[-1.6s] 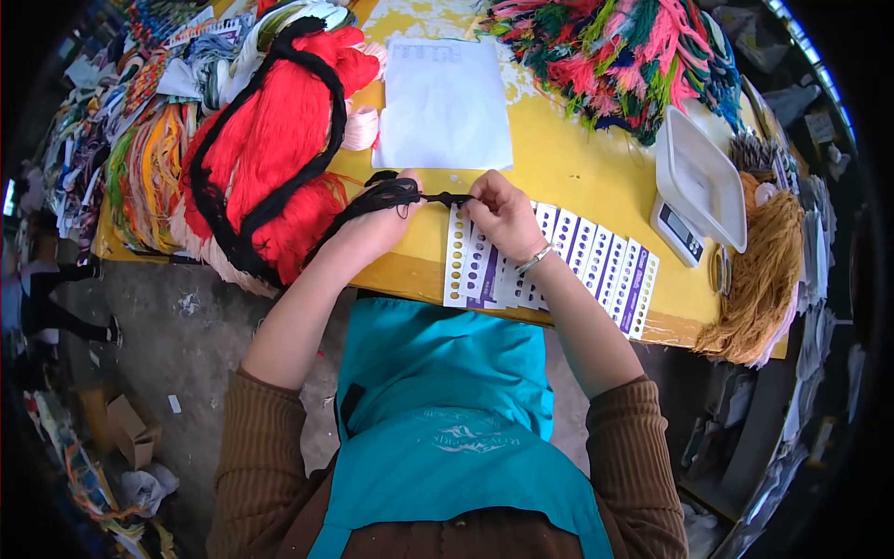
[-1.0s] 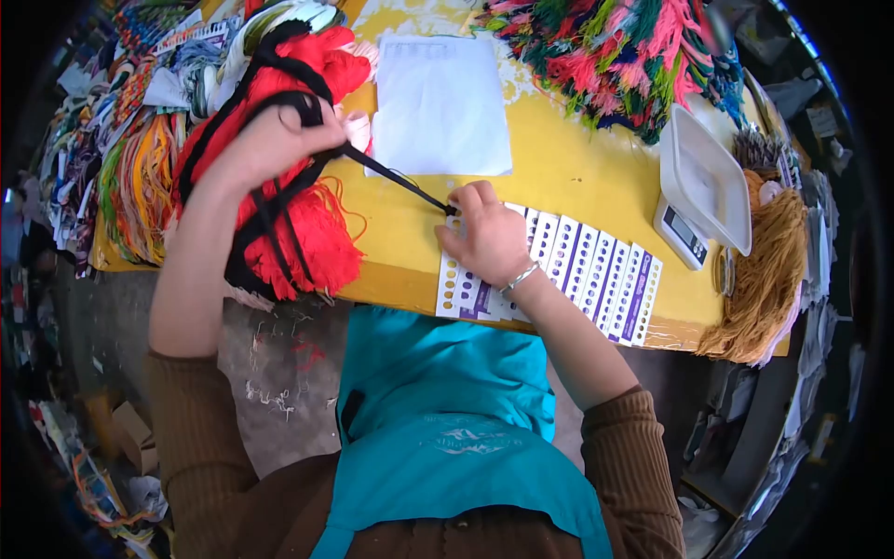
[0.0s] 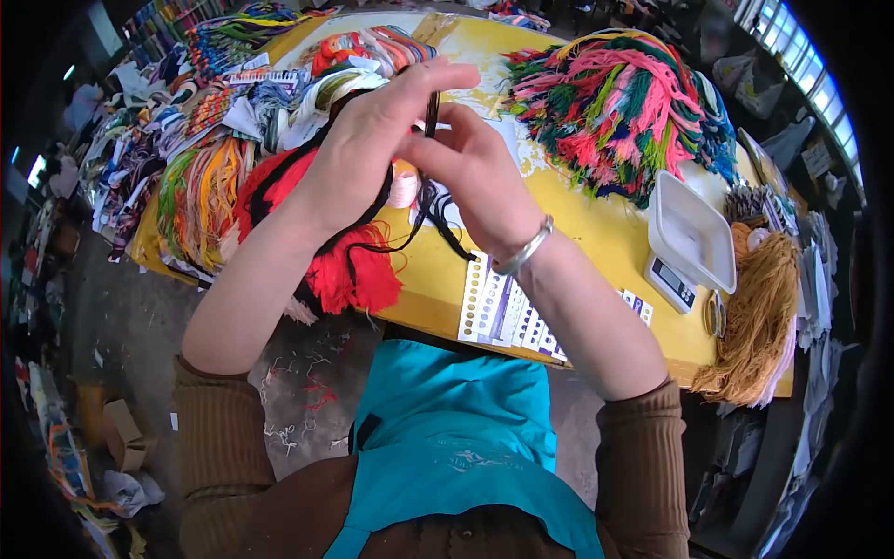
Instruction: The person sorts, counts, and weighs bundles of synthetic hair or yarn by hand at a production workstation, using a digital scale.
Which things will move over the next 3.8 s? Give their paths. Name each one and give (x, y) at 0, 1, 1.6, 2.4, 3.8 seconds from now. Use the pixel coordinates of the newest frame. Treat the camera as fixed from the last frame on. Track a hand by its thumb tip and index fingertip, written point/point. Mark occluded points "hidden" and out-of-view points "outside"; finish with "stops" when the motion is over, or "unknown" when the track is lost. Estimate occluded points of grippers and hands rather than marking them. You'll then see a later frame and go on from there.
thick black thread skein: (356, 217) (356, 217) (379, 189) (215, 259) (259, 263)
black thread bundle: (384, 189) hidden (688, 245) stops

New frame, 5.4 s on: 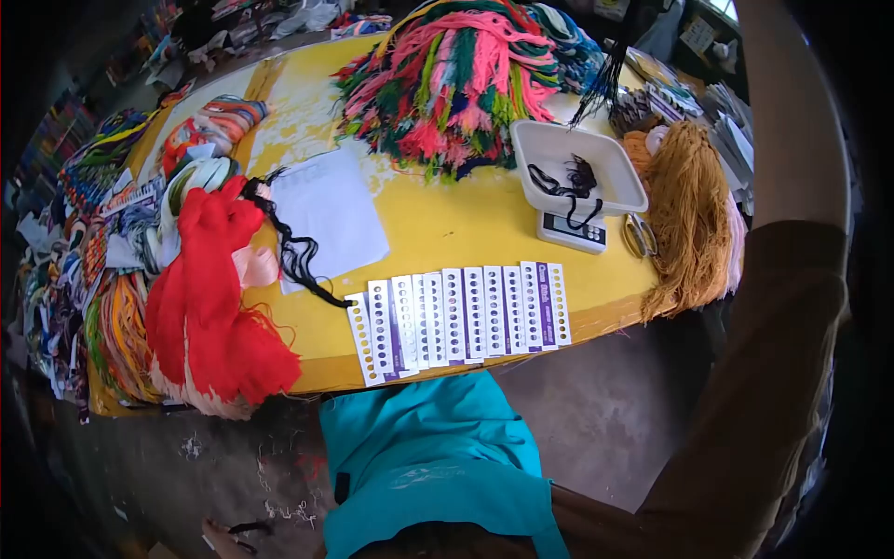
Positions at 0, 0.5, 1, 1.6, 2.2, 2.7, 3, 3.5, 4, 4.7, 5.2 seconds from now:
thick black thread skein: hidden (268, 473) (274, 440) (272, 442) (311, 315) (422, 308) (423, 308) (364, 331) (187, 423) (217, 485) (238, 447)
black thread bundle: (573, 182) (577, 179) (583, 183) (583, 183) (585, 190) (532, 202) (524, 209) (590, 152) (639, 120) (598, 187) (598, 187)

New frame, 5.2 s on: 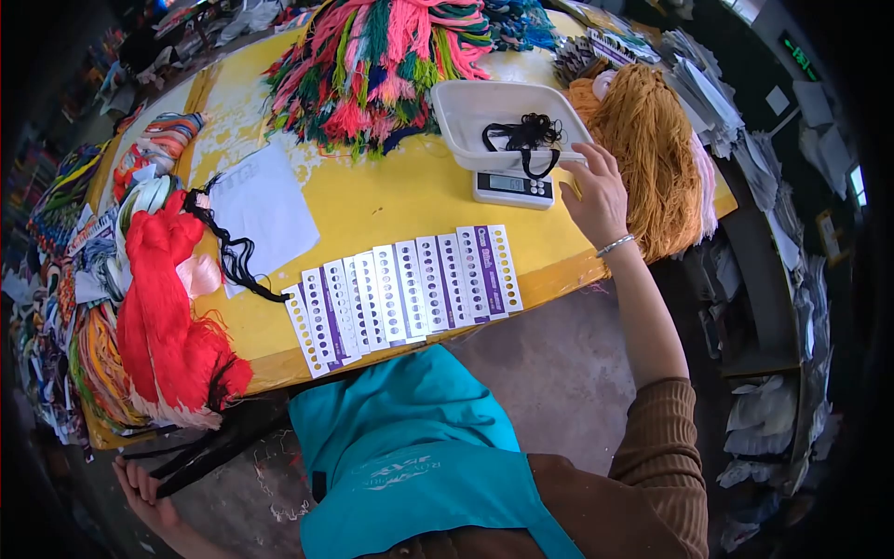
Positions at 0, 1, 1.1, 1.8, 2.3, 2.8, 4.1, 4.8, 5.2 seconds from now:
thick black thread skein: (210, 454) (231, 426) (234, 429) (193, 341) (194, 338) (203, 331) (233, 340) (156, 462) (176, 418)
black thread bundle: (528, 136) (470, 153) (403, 171) (264, 320) (265, 318) (274, 310) (287, 270) (651, 125) (326, 177)
left hand: (114, 468)/(115, 451) (151, 411)/(159, 380) (176, 388)/(190, 403) (216, 302)/(227, 291) (217, 298)/(230, 291) (225, 292)/(239, 283) (203, 293)/(211, 291) unknown
right hand: (568, 185)/(568, 167) (342, 150)/(350, 162) (264, 177)/(272, 187) (229, 288)/(233, 301) (237, 283)/(240, 297) (248, 275)/(246, 286) (299, 184)/(297, 194) (736, 26)/(733, 29) (333, 202)/(329, 201)

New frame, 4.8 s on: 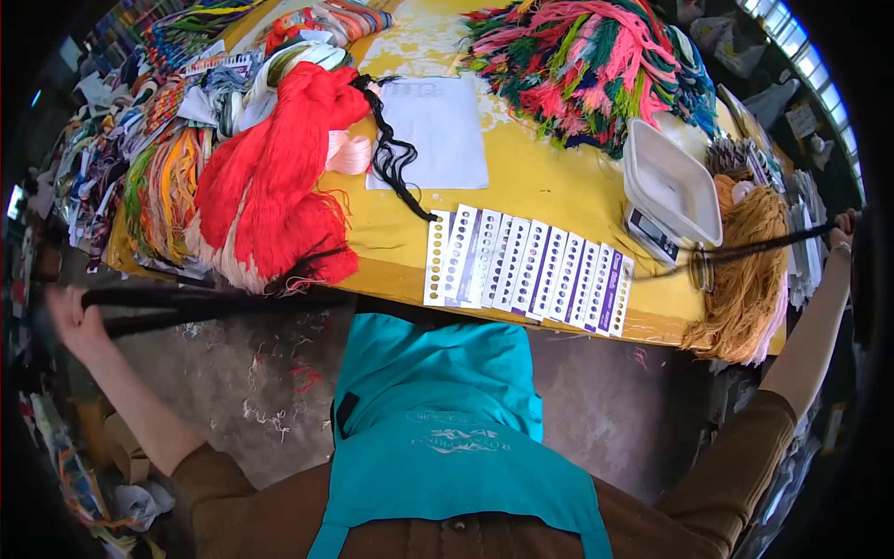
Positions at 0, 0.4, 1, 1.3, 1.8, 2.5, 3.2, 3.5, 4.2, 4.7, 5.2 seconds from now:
thick black thread skein: (182, 307) (268, 275) (399, 212) (402, 210) (416, 205) (423, 192) (385, 192) (412, 198) (429, 209) (296, 237) (356, 218)
black thread bundle: (761, 246) (576, 144) (581, 248) (573, 250) (574, 251) (578, 250) (569, 243) (569, 242) (578, 242) (369, 193) (417, 213)
left hand: (52, 289)/(57, 305) (213, 205)/(218, 213) (458, 214)/(457, 223) (452, 202)/(458, 209) (453, 207)/(458, 205) (468, 207)/(473, 214) (429, 194)/(430, 204) (460, 201)/(456, 228) (464, 219)/(471, 212) (249, 157)/(250, 163) (395, 214)/(388, 204)

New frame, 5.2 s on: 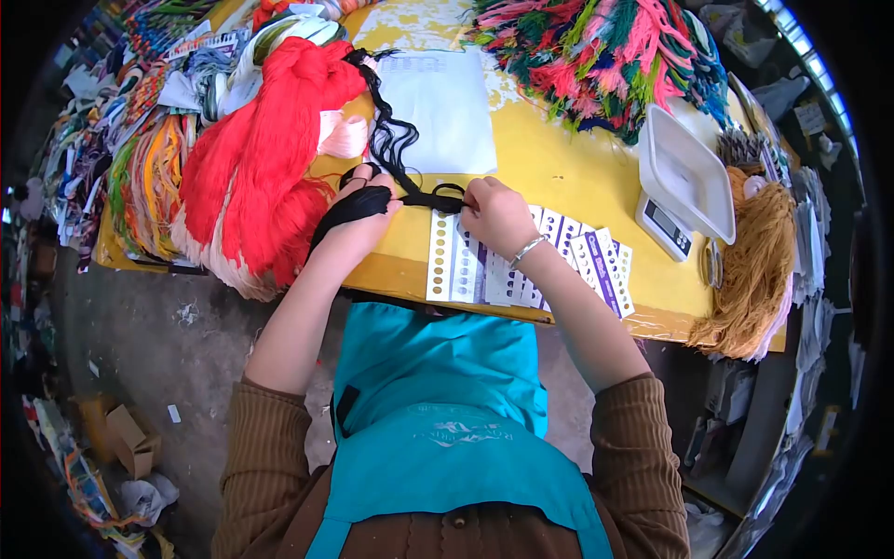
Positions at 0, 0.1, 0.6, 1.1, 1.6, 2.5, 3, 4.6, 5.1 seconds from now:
thick black thread skein: (352, 208) (355, 207) (308, 182) (252, 169) (252, 142) (269, 298) (285, 301) (243, 280) hidden
black thread bundle: (419, 200) (422, 201) (392, 202) (365, 107) (366, 115) stops
left hand: (396, 203)/(387, 192) (396, 199)/(387, 193) (357, 187)/(353, 188) outside/(273, 1) outside (266, 207)/(383, 181) (270, 217)/(361, 163) (124, 315)/(128, 336) unknown
right hand: (473, 208)/(474, 200) (473, 211)/(476, 204) (470, 212)/(476, 201) (460, 215)/(473, 196) (458, 215)/(470, 196) (372, 236)/(360, 241) (294, 288)/(288, 266) outside unknown

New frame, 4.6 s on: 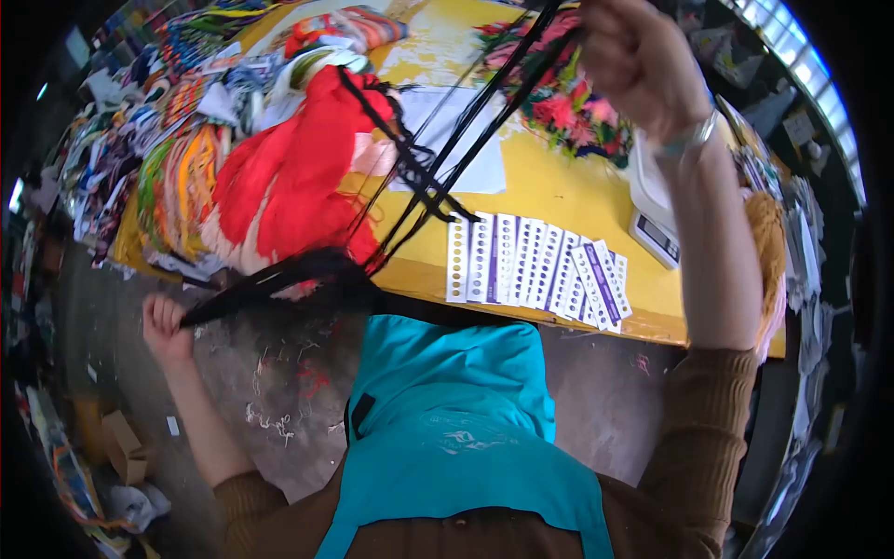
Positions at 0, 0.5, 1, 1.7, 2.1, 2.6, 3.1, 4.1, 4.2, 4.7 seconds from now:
thick black thread skein: (272, 279) hidden hidden (298, 354) (322, 345) (351, 342) (447, 241) (455, 205) (456, 205) (464, 207)
black thread bundle: (482, 119) hidden hidden (683, 203) (683, 203) (682, 201) (645, 188) (605, 206) (606, 207) (612, 203)

